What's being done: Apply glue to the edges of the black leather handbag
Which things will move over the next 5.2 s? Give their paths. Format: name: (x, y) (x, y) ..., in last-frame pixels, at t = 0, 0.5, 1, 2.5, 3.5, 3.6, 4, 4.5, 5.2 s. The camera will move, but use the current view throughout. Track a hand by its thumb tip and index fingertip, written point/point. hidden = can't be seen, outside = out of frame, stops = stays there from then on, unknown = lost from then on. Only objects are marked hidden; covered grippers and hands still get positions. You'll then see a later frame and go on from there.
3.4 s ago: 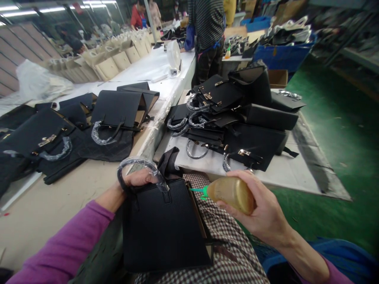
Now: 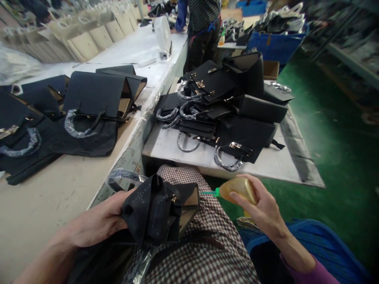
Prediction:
black leather handbag: (169, 211) (168, 215) (168, 220) (162, 234) (164, 232) (163, 233) (164, 233) (166, 234) (156, 216)
glue bottle with green nozzle: (237, 191) (224, 183) (227, 188) (228, 207) (236, 236) (238, 245) (242, 234) (237, 217) (262, 223)
black cloth rag: (149, 210) (151, 217) (152, 222) (153, 272) (152, 266) (151, 266) (150, 265) (149, 265) (146, 232)
left hand: (141, 214)/(159, 204) (149, 225)/(163, 208) (149, 233)/(163, 211) (147, 269)/(160, 265) (143, 264)/(143, 271) (144, 264)/(143, 271) (151, 267)/(145, 272) (151, 268)/(144, 272) (137, 245)/(146, 215)
right hand: (232, 190)/(237, 178) (217, 184)/(221, 173) (220, 190)/(225, 178) (222, 203)/(225, 196) (230, 229)/(225, 223) (232, 237)/(225, 227) (234, 229)/(232, 218) (232, 215)/(235, 205) (260, 216)/(244, 211)

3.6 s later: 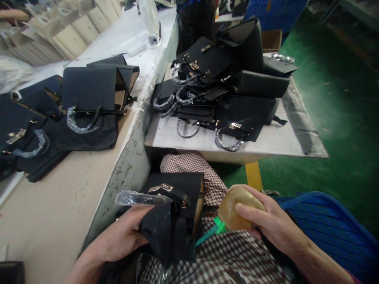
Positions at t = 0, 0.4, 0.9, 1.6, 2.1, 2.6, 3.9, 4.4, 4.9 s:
black leather handbag: (172, 207) (172, 205) (173, 206) (163, 192) (145, 179) (170, 213) (169, 182) (176, 191) (173, 180)
glue bottle with green nozzle: (240, 209) (243, 201) (239, 189) (262, 191) (269, 191) (246, 225) (240, 170) (255, 185) (242, 190)
black cloth rag: (164, 232) (162, 230) (162, 230) (156, 205) (121, 220) (158, 247) (170, 194) (176, 193) (186, 193)
left hand: (158, 230)/(157, 236) (164, 230)/(159, 236) (164, 231)/(158, 235) (150, 216)/(154, 192) (105, 183)/(126, 180) (157, 200)/(157, 184) (150, 182)/(153, 170) (170, 190)/(177, 188) (177, 178)/(181, 177)
right hand: (233, 202)/(228, 198) (235, 196)/(234, 190) (234, 187)/(237, 179) (261, 185)/(245, 182) (276, 176)/(246, 180) (246, 191)/(220, 216) (244, 154)/(223, 165) (259, 170)/(227, 174) (233, 175)/(222, 179)

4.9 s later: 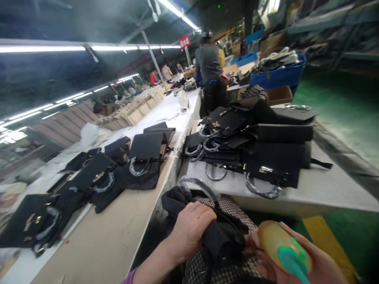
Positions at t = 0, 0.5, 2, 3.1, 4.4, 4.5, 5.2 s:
black leather handbag: (207, 225) (205, 219) (201, 225) (200, 248) (200, 244) (199, 243) (201, 247)
glue bottle with green nozzle: (282, 246) hidden hidden (257, 214) (253, 223) (252, 224) (265, 217)
black cloth rag: (222, 241) (225, 235) (211, 239) (179, 193) (178, 194) (179, 194) (186, 193)
left hand: (212, 223)/(215, 222) (221, 234)/(243, 235) (208, 223)/(214, 221) (187, 200)/(183, 195) (187, 200)/(181, 195) (187, 201)/(181, 195) (191, 206)/(194, 197)

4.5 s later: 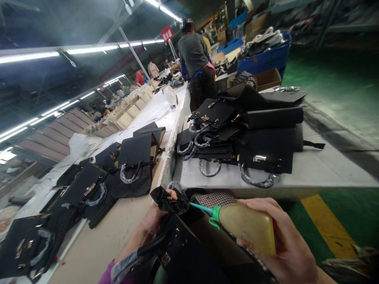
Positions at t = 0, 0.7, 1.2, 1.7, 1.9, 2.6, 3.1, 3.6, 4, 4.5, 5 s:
black leather handbag: (194, 251) (196, 255) (206, 259) (206, 258) (205, 257) (206, 258) (207, 258) (207, 258) (203, 257) (192, 237) (188, 242)
glue bottle with green nozzle: (245, 226) (258, 218) (261, 198) (252, 198) (256, 204) (275, 235) (269, 215) (269, 224) (285, 227) (264, 214) (252, 216)
black cloth rag: (169, 199) (178, 196) (194, 191) (196, 192) (196, 191) (196, 192) (197, 193) (196, 193) (184, 195) (184, 218) (192, 234)
left hand: (178, 206)/(173, 199) (183, 210)/(187, 200) (202, 203)/(204, 197) (204, 204)/(205, 197) (205, 204)/(206, 198) (205, 205)/(206, 199) (204, 206)/(206, 199) (204, 206)/(206, 199) (192, 205)/(194, 199) (185, 221)/(194, 216) (187, 231)/(202, 227)
right hand: (239, 233)/(248, 205) (250, 223)/(248, 193) (254, 202)/(256, 182) (244, 204)/(244, 185) (249, 212)/(246, 192) (269, 248)/(258, 221) (263, 220)/(259, 200) (260, 231)/(255, 207) (279, 227)/(274, 209) (258, 220)/(256, 200) (245, 222)/(242, 202)

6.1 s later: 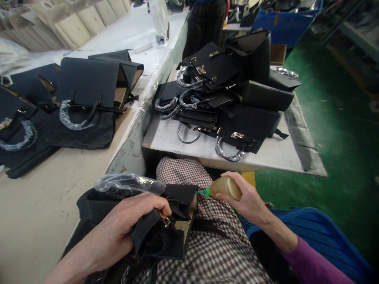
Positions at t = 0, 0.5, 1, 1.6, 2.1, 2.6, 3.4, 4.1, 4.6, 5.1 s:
glue bottle with green nozzle: (224, 189) (228, 191) (225, 198) (233, 190) (221, 189) (225, 190) (225, 190) (224, 212) (227, 210) (227, 221)
black cloth rag: (151, 234) (149, 239) (151, 246) (146, 266) (142, 264) (138, 263) (138, 259) (137, 263) (133, 267) (133, 265)
left hand: (154, 218)/(166, 221) (155, 222)/(166, 226) (152, 226)/(168, 227) (157, 252)/(161, 258) unknown
right hand: (217, 193)/(221, 178) (221, 193)/(225, 180) (219, 199)/(221, 185) (229, 186)/(230, 181) (215, 188)/(218, 180) (220, 186)/(222, 181) (219, 184)/(222, 182) (218, 206)/(215, 202) (220, 206)/(221, 196) (221, 215)/(219, 202)

